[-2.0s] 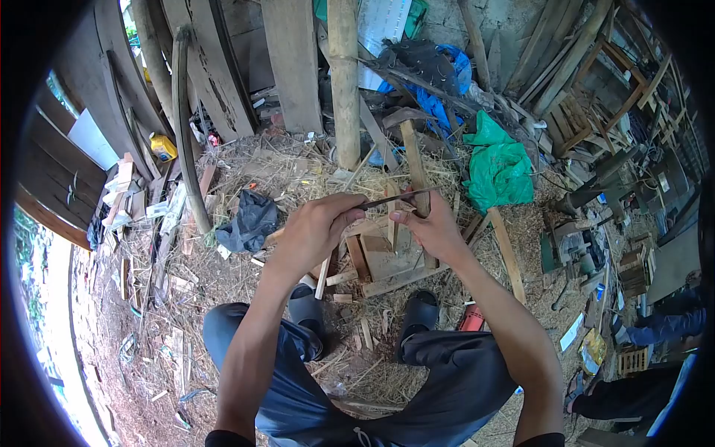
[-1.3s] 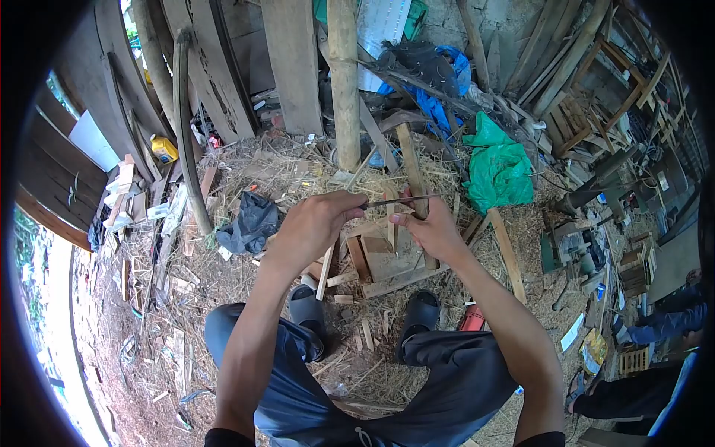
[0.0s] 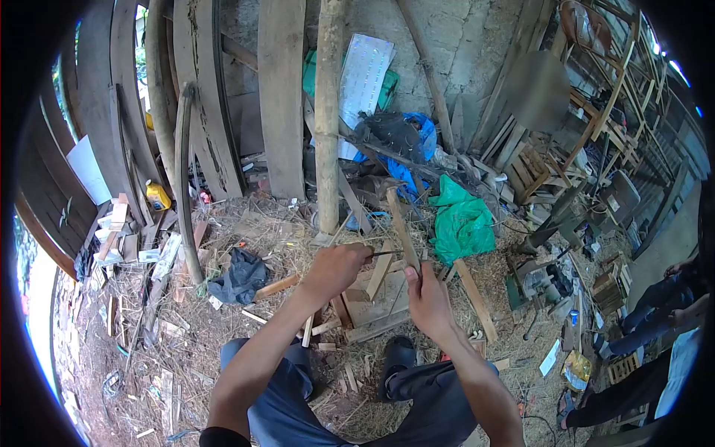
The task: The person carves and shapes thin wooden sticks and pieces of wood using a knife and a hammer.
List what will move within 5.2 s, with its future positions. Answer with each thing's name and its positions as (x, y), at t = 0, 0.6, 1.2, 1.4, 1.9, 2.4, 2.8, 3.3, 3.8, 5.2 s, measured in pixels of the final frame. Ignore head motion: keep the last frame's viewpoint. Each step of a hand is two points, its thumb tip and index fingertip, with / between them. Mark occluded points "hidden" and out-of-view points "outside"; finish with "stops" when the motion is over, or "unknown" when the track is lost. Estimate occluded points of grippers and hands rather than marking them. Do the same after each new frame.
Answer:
dark-handled knife: (379, 254) (382, 256) (386, 258) (385, 258) (382, 254) (382, 265) (373, 262) (380, 275) (379, 275) (373, 290)
wooden-handled hammer: (406, 242) (404, 248) (409, 239) (407, 252) (446, 199) (409, 265) (427, 208) (407, 284) (467, 187) (397, 299)
left hand: (368, 261)/(367, 256) (372, 262)/(372, 256) (376, 267)/(376, 258) (375, 264)/(373, 257) (374, 261)/(368, 255) (378, 272)/(371, 266) (369, 269)/(358, 263) (375, 284)/(364, 278) (373, 282)/(363, 277) (368, 296)/(359, 292)
right hand: (409, 270)/(418, 274) (410, 271)/(417, 273) (418, 269)/(424, 272) (415, 270)/(422, 271) (441, 230)/(447, 238) (413, 289)/(420, 290) (430, 241)/(437, 246) (407, 293)/(413, 290) (453, 218)/(458, 221) (396, 308)/(403, 308)

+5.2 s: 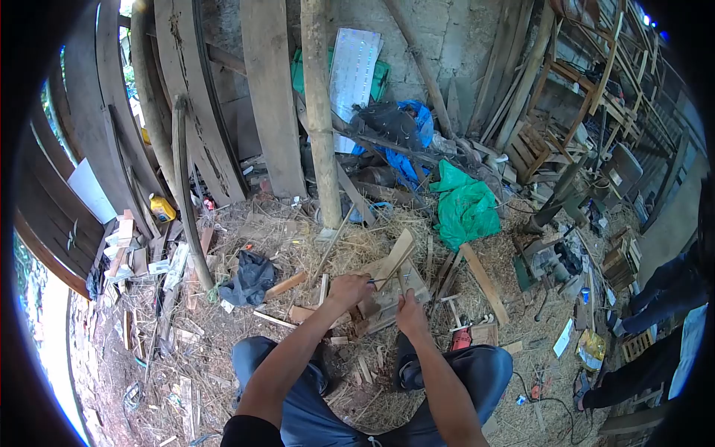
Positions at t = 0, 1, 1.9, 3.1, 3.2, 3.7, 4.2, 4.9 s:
dark-handled knife: (378, 280) (372, 285) (369, 287) (356, 226) (360, 219) (420, 232) (431, 234) (464, 221)
wooden-handled hammer: (403, 288) (397, 284) (390, 291) (401, 290) (403, 305) stops
flat pale piece of wood: (393, 259) (384, 259) (373, 295) (375, 266) stops
thin split wooden stick: hidden hidden (358, 331) (367, 284) (372, 285) (389, 242) (403, 233) (403, 229)
left hand: (373, 287)/(364, 284) (366, 290)/(360, 287) (370, 294)/(363, 289) (357, 248)/(353, 253) (363, 244)/(358, 247) (395, 269)/(389, 258) (397, 247)/(395, 238) (356, 258)/(354, 254)
right hand: (401, 297)/(409, 296) (394, 301)/(399, 305) (388, 301)/(394, 305) (390, 270)/(393, 269) (380, 256)/(379, 258) (414, 231)/(411, 238) (419, 232)/(416, 232) (460, 198)/(463, 205)

